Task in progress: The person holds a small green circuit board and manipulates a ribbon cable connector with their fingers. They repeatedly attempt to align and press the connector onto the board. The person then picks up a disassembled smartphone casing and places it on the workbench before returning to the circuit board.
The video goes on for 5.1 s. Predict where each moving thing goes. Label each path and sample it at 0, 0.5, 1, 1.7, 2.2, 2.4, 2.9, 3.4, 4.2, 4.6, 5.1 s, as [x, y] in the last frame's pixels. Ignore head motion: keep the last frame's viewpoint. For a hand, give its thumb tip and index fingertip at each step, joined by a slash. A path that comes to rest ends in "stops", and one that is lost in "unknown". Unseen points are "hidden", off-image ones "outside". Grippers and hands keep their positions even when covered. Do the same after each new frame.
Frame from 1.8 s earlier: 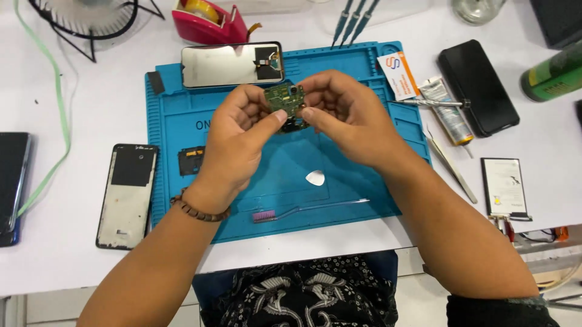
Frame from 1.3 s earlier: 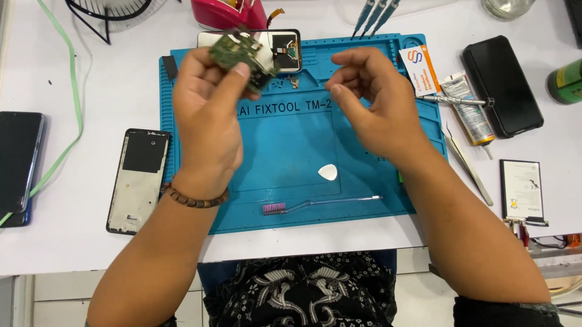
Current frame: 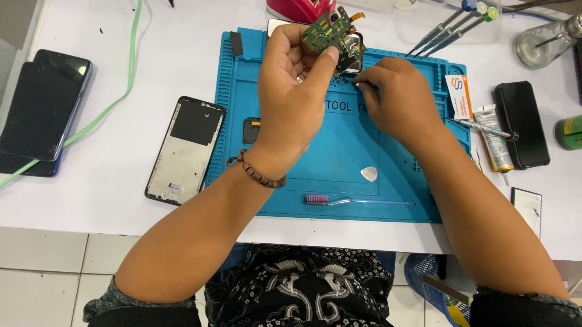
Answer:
green circuit board: [333, 40] [337, 43] [349, 49] [351, 54] [352, 55] [352, 58] [357, 63] [367, 74] [380, 81] [380, 82] [364, 86]
small round silver component: hidden hidden hidden hidden [378, 72] [383, 78] [397, 94] [397, 98] [397, 95] stops
left hand: [334, 50]/[322, 39] [337, 54]/[327, 43] [337, 55]/[335, 45] [336, 60]/[337, 52] [338, 60]/[340, 55] [339, 60]/[342, 55] [345, 66]/[346, 61] [359, 80]/[356, 71] [364, 80]/[364, 80] [367, 85]/[366, 76] [369, 95]/[369, 77]
right hand: [363, 85]/[357, 81] [369, 86]/[354, 87] [361, 87]/[361, 76] [368, 87]/[359, 76] [390, 68]/[382, 64] [416, 58]/[416, 58] [403, 96]/[406, 88] [406, 100]/[404, 90] [405, 94]/[405, 88] [405, 94]/[406, 88] [406, 93]/[411, 88]

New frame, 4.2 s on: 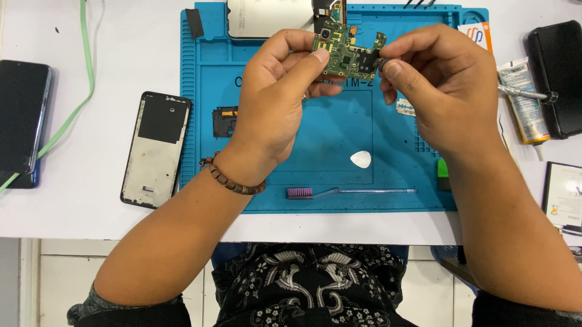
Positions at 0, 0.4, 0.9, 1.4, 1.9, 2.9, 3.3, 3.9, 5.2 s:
green circuit board: [346, 52] [347, 52] [330, 60] [341, 68] [346, 73] [287, 36] [279, 40] [285, 42] [340, 75]
small round silver component: [382, 64] [383, 63] [384, 61] [376, 66] [379, 64] [340, 100] stops
tiny black camera module: hidden hidden hidden hidden hidden [323, 50] hidden hidden [373, 69]
left hand: [325, 53]/[327, 52] [330, 59]/[329, 47] [338, 71]/[334, 47] [344, 70]/[337, 51] [347, 74]/[339, 55] [273, 18]/[266, 1] [261, 18]/[265, 26] [265, 22]/[267, 33] [332, 64]/[346, 37]
right hand: [386, 63]/[386, 55] [386, 63]/[388, 54] [388, 62]/[393, 54] [382, 66]/[387, 60] [387, 58]/[389, 56] [347, 87]/[341, 79] [334, 54]/[328, 44] [340, 48]/[352, 62] [379, 67]/[378, 66]

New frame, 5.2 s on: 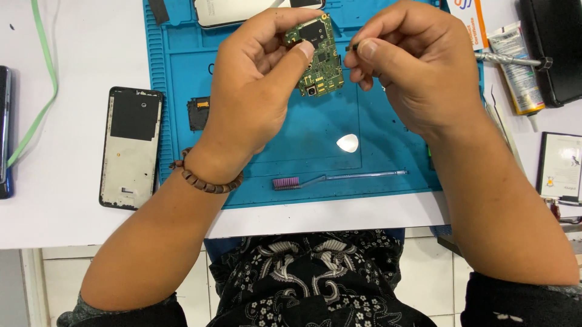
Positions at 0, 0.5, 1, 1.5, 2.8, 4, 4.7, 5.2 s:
green circuit board: [316, 56] [311, 50] [306, 44] [323, 43] [345, 25] [351, 24] [359, 17] [350, 20]
tiny black camera module: [353, 46] [352, 51] [344, 62] [333, 72] [341, 59] [338, 60] hidden hidden
left hand: [307, 44]/[320, 12] [301, 36]/[307, 5] [296, 31]/outside [304, 32]/[303, 13] [326, 53]/[320, 15] [331, 59]/[327, 12] [326, 57]/[322, 29] [326, 59]/[320, 33]
right hand: [361, 44]/[359, 43] [359, 47]/[357, 47] [350, 58]/[349, 60] [338, 67]/[342, 69] [347, 54]/[350, 55] [343, 54]/[347, 60] [372, 62]/[367, 66] [365, 66]/[364, 61]

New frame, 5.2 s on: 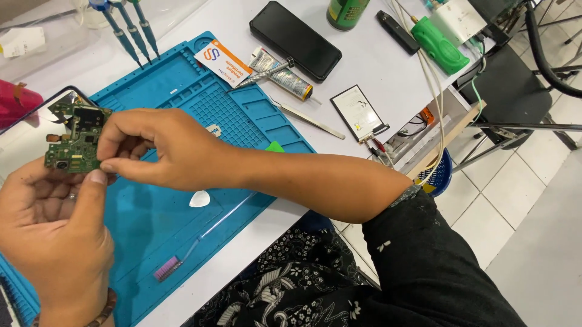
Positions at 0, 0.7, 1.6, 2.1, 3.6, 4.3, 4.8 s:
green circuit board: [78, 138] [77, 140] [79, 143] [80, 142] [27, 168] outside [107, 138]
small round silver component: [126, 178] [126, 178] [126, 178] [126, 178] [126, 178] [140, 174] [146, 170]
left hand: [98, 166]/[73, 155] [94, 171]/[71, 158] [78, 179]/[35, 164] [80, 177]/[39, 159] [13, 180]/outside outside [12, 179]/outside
right hand: [107, 164]/[104, 161] [107, 161]/[102, 111] [84, 164]/[80, 144] [91, 154]/[89, 139] [135, 180]/[115, 164] [141, 171]/[127, 167] [122, 125]/[113, 123]

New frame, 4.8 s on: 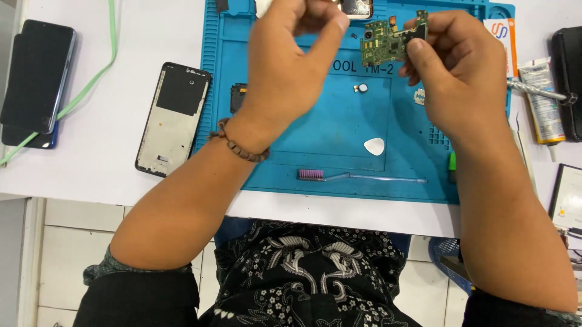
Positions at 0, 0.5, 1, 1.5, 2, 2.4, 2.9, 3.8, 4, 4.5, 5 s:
green circuit board: [393, 42] [412, 37] [402, 47] stops
black and silver phone frame: [173, 119] [173, 119] [173, 119] [174, 118] [164, 116] [169, 118] [174, 117] [262, 138] [284, 142] [284, 137] [259, 120]
clear toothbrush with purple bristles: [360, 177] [360, 177] [360, 177] [344, 180] [342, 69] [328, 58] stops
right hand: [416, 41]/[410, 33] [430, 34]/[441, 9] [433, 33]/[444, 13] [362, 190]/[362, 180] [364, 76]/[371, 79] [356, 78]/[352, 68] [391, 67]/[387, 62] [293, 207]/[293, 165] [331, 185]/[323, 156] [341, 160]/[324, 141] [312, 183]/[312, 164]

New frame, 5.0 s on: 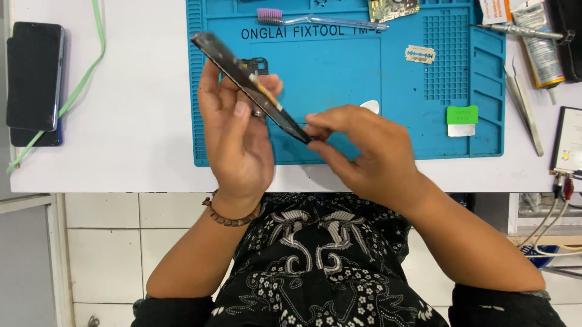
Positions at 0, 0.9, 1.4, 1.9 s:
black and silver phone frame: [252, 88] [224, 106] [218, 107] [218, 105]
left hand: [242, 102]/[220, 56] [199, 107]/[221, 57] [193, 103]/[219, 56] [183, 101]/[230, 52]
right hand: [310, 143]/[307, 123] [294, 151]/[291, 145] unknown

